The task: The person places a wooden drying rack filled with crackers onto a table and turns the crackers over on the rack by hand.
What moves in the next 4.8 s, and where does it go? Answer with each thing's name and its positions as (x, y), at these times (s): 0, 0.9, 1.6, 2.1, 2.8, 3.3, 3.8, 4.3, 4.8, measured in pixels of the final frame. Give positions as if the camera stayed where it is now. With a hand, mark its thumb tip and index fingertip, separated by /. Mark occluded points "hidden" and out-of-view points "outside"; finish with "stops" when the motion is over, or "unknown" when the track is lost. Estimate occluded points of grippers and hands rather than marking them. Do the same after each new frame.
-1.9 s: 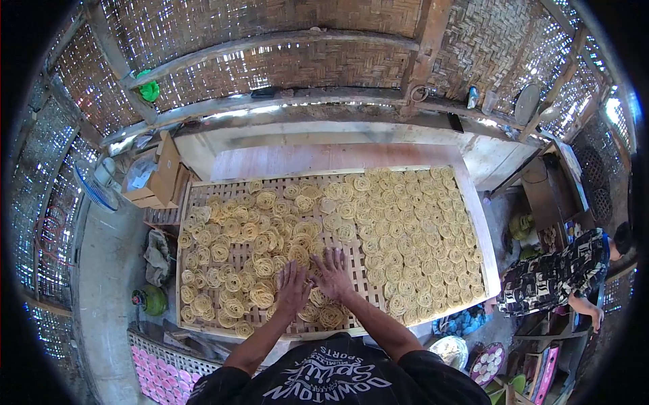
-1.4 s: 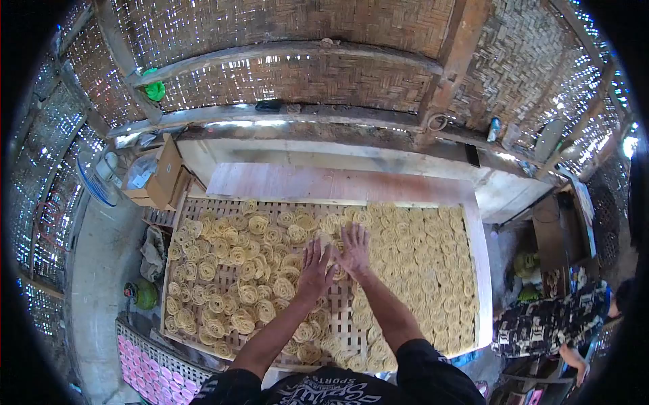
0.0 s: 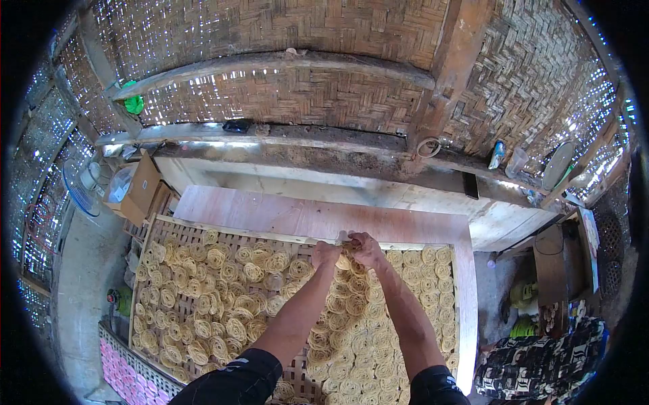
round yellow spiral cracker: hidden hidden hidden hidden (346, 279) (340, 262) stops
round yellow spiral cracker: hidden hidden hidden hidden (322, 290) (316, 269) (308, 272) stops
round yellow spiral cracker: hidden hidden hidden hidden hidden hidden (338, 297) (337, 279) (331, 284)
left hand: (341, 247)/(329, 249) (282, 300)/(280, 294) (319, 268)/(320, 259) (302, 263)/(305, 244) (323, 300)/(324, 289) (307, 266)/(306, 263) (326, 315)/(322, 304) (311, 291)/(309, 292) (319, 334)/(317, 324)
right hand: (353, 248)/(350, 236) (312, 299)/(310, 284) (342, 267)/(340, 261) (347, 270)/(348, 266) (342, 298)/(343, 287) (348, 266)/(348, 267) (332, 311)/(338, 301) (347, 285)/(349, 287) (332, 330)/(339, 317)

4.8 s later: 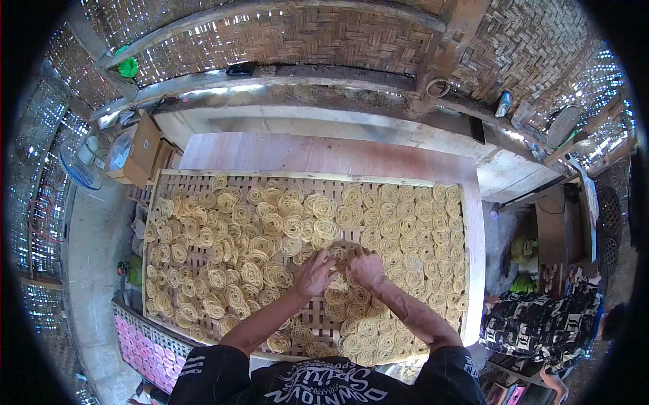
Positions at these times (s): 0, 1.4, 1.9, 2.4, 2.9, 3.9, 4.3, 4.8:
round yellow spiral cracker: hidden hidden hidden hidden hidden (352, 353) (362, 353) (373, 363)
left hand: (337, 272)/(334, 262) (323, 277)/(321, 277) (333, 306)/(334, 299) (298, 286)/(295, 278) (337, 317)/(332, 300) (353, 341)/(349, 326) (356, 340)/(353, 328) (355, 348)/(342, 335)
right hand: (348, 268)/(354, 253) (351, 295)/(364, 284) (351, 299)/(357, 290) (357, 284)/(371, 283) (348, 322)/(358, 305) (365, 334)/(360, 324) (386, 326)/(372, 322) (368, 316)/(364, 309)

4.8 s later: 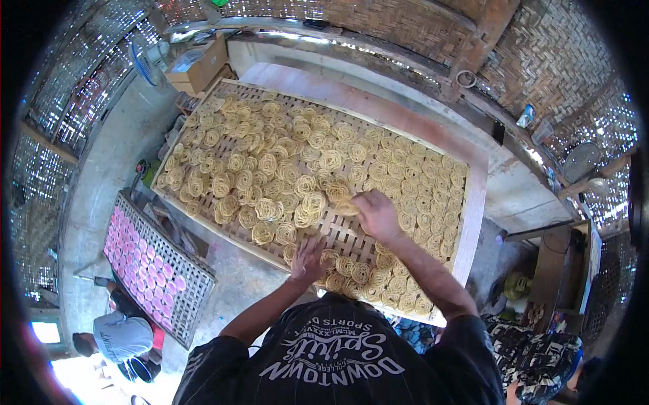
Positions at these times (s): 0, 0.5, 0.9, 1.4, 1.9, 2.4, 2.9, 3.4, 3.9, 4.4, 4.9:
round yellow spiral cracker: (347, 207) (353, 229) (353, 229) (353, 229) (353, 229) hidden hidden hidden hidden hidden hidden
round yellow spiral cracker: hidden hidden (359, 275) (349, 250) (341, 256) (341, 256) (341, 256) hidden hidden hidden hidden
left hand: (331, 260)/(324, 236) (336, 274)/(334, 254) (339, 278)/(342, 265) (336, 280)/(341, 270) (324, 249)/(320, 238) (319, 286)/(323, 272) (299, 277)/(302, 264) (305, 251)/(297, 238) (359, 275)/(364, 248) (371, 302)/(387, 288) (377, 307)/(390, 294)
right hand: (355, 215)/(353, 203) (353, 274)/(344, 257) (362, 272)/(358, 263) (358, 261)/(355, 246) (354, 290)/(351, 284) (331, 290)/(334, 276) (327, 270)/(333, 275) (340, 269)/(350, 261) (376, 266)/(396, 248) (420, 307)/(428, 314) (424, 305)/(422, 308)

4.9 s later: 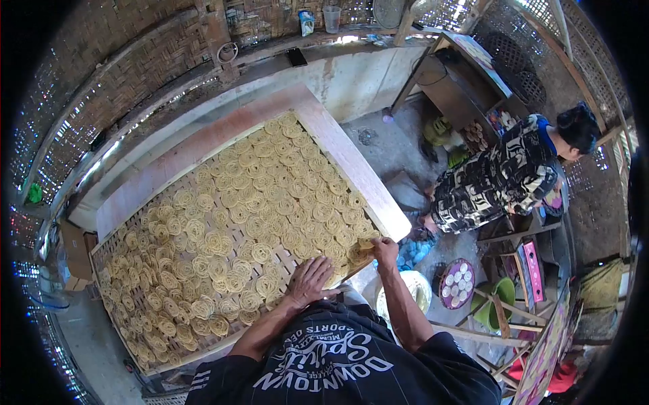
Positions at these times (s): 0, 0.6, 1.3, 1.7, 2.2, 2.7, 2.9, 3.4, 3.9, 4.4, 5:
round yellow spiral cracker: (363, 248) (351, 234) (331, 252) hidden hidden hidden hidden hidden hidden hidden hidden
round yellow spiral cracker: hidden hidden hidden hidden (308, 249) (273, 228) (283, 239) (277, 243) (293, 240) hidden hidden
round yellow spiral cracker: hidden hidden hidden hidden hidden (329, 209) (322, 213) (324, 244) (343, 238) hidden hidden
round yellow spiral cracker: hidden hidden hidden hidden hidden hidden hidden hidden hidden (338, 200) (333, 183)
left hand: (337, 286)/(333, 268) (334, 267)/(334, 259) (281, 260)/(273, 254) (339, 269)/(315, 238) (317, 253)/(309, 242) (283, 231)/(271, 230) (291, 241)/(279, 239) (280, 242)/(278, 247) (313, 247)/(287, 235) (322, 225)/(314, 208) (312, 217)/(307, 206)
right hand: (372, 239)/(373, 242) (354, 221)/(354, 220) (337, 256)/(330, 244) (350, 248)/(334, 214) (340, 235)/(327, 214) (328, 197)/(330, 196) (318, 200)/(317, 205) (324, 255)/(318, 238) (352, 230)/(340, 199) (346, 213)/(334, 195) (337, 186)/(332, 176)

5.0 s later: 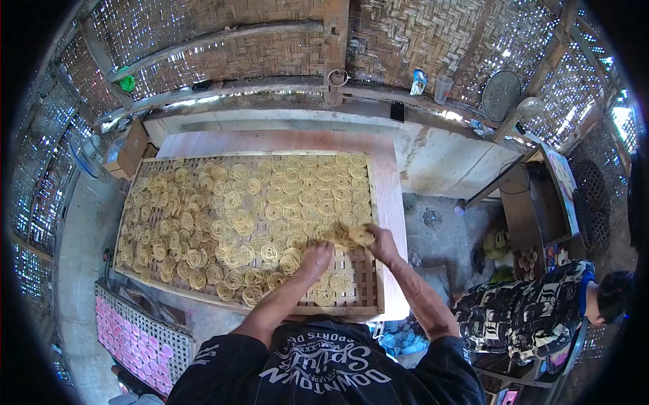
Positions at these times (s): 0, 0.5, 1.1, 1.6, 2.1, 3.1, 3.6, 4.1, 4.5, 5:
round yellow spiral cracker: (360, 235) (350, 265) hidden hidden hidden hidden hidden hidden hidden hidden
round yellow spiral cracker: hidden hidden hidden hidden (298, 255) (295, 213) (296, 228) (293, 243) hidden hidden
round yellow spiral cracker: hidden hidden hidden hidden hidden hidden (313, 226) (307, 257) (295, 245) (295, 245)
left hand: (327, 252)/(328, 241) (318, 260)/(317, 245) (343, 277)/(345, 268) (285, 253)/(274, 233) (278, 250)/(278, 239) (270, 226)/(268, 218) (266, 226)/(263, 228) (276, 244)/(262, 215) (259, 228)/(255, 224) (269, 218)/(272, 202)
right hand: (362, 239)/(362, 228) (348, 268)/(350, 273) (356, 258)/(353, 267) (331, 252)/(342, 240) (294, 269)/(300, 252) (297, 219)/(298, 210) (303, 230)/(305, 228) (300, 253)/(305, 246) (296, 240)/(306, 224) (290, 214)/(285, 197)

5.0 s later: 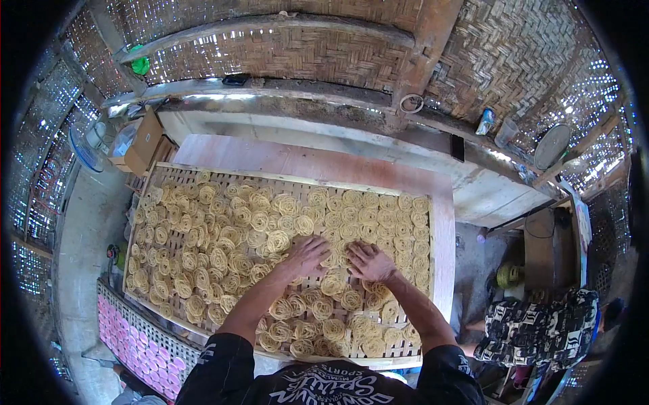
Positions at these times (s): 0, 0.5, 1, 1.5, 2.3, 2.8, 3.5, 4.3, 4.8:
round yellow spiral cracker: hidden (332, 255) (323, 223) (320, 248) hidden hidden hidden hidden hidden
round yellow spiral cracker: hidden (346, 251) (353, 242) (357, 268) hidden hidden hidden hidden hidden
round yellow spiral cracker: hidden hidden hidden hidden (347, 222) (376, 195) (362, 228) hidden hidden
round yellow spiral cracker: hidden hidden hidden hidden hidden hidden hidden (324, 194) (301, 186)
left hand: (325, 269)/(330, 251) (324, 252)/(334, 242) (324, 224)/(318, 218) (325, 255)/(315, 255) (329, 225)/(338, 208) (339, 186)/(342, 177) (341, 240)/(345, 222) (334, 200)/(335, 195) (296, 181)/(291, 174)
right hand: (351, 268)/(348, 250) (352, 259)/(349, 246) (363, 238)/(363, 237) (355, 265)/(355, 259) (346, 235)/(349, 213) (376, 195)/(374, 191) (360, 231)/(360, 224) (353, 202)/(359, 195) (358, 191)/(355, 195)

